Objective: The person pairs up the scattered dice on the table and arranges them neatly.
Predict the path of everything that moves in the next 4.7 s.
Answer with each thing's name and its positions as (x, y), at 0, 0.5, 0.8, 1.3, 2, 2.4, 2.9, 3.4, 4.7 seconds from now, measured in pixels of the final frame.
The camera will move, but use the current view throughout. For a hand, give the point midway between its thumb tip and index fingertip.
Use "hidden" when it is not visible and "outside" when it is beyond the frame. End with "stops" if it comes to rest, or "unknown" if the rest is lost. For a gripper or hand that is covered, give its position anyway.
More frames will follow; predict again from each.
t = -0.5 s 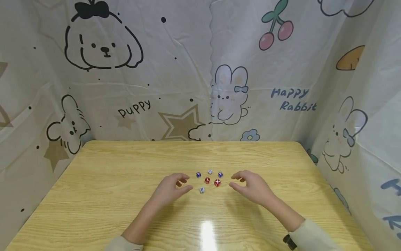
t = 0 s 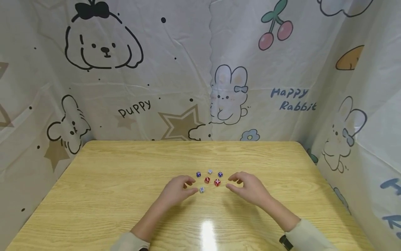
small white die with blue pips: (202, 190) (202, 190) (202, 190) (202, 189) (201, 192) (201, 197) (204, 202) stops
left hand: (197, 184) (201, 186) (200, 188) (201, 189) (200, 191) (201, 196) (204, 201) stops
right hand: (226, 182) (223, 184) (221, 185) (219, 186) (216, 186) (213, 190) (207, 197) (205, 200) (205, 201)

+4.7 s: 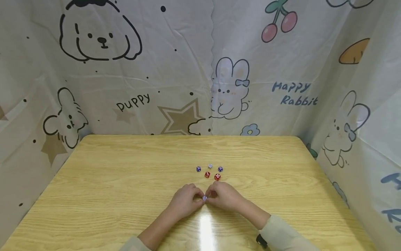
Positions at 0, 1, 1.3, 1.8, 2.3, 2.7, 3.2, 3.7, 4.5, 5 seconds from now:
small white die with blue pips: (210, 167) (210, 167) (210, 167) (210, 167) (210, 167) (210, 167) (210, 166) (213, 166) (218, 168) (220, 172)
right hand: (206, 196) (211, 175) (211, 169) (211, 164) (210, 163) (210, 165) (210, 166) (212, 166) (217, 168) (219, 172)

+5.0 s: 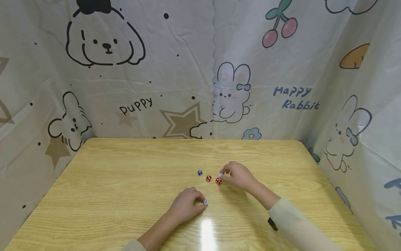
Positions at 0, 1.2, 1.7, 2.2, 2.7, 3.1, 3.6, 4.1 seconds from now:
small white die with blue pips: (221, 175) (220, 189) (218, 194) (216, 198) (213, 200) stops
right hand: (220, 175) (219, 188) (218, 192) (216, 197) (213, 199) stops

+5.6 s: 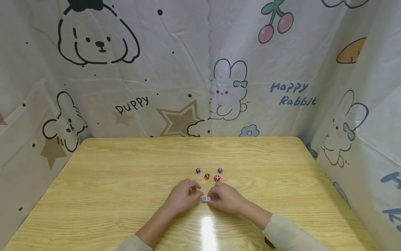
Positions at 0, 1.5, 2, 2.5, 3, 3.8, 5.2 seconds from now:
red die with white pips: (207, 176) (207, 177) (207, 176) (207, 178) (206, 178) (202, 183) (200, 185)
left hand: (202, 189) (205, 176) (206, 175) (207, 177) (205, 178) (201, 183) (199, 185)

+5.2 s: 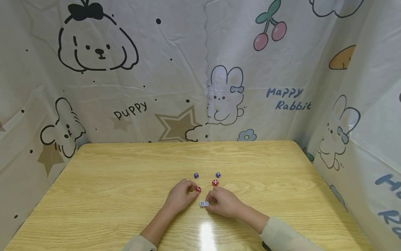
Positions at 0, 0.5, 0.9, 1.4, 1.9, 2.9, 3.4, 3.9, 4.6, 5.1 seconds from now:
right hand: (206, 204) (206, 204) (206, 204) (212, 196) (219, 187) (217, 183) (215, 183) (215, 183) (214, 186) (211, 188)

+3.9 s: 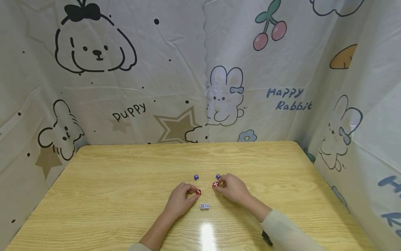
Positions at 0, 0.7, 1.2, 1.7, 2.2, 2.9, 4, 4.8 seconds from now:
red die with white pips: (215, 185) (214, 187) (212, 190) (208, 191) (206, 192) stops
right hand: (215, 185) (214, 188) (211, 190) (208, 190) (205, 190) stops

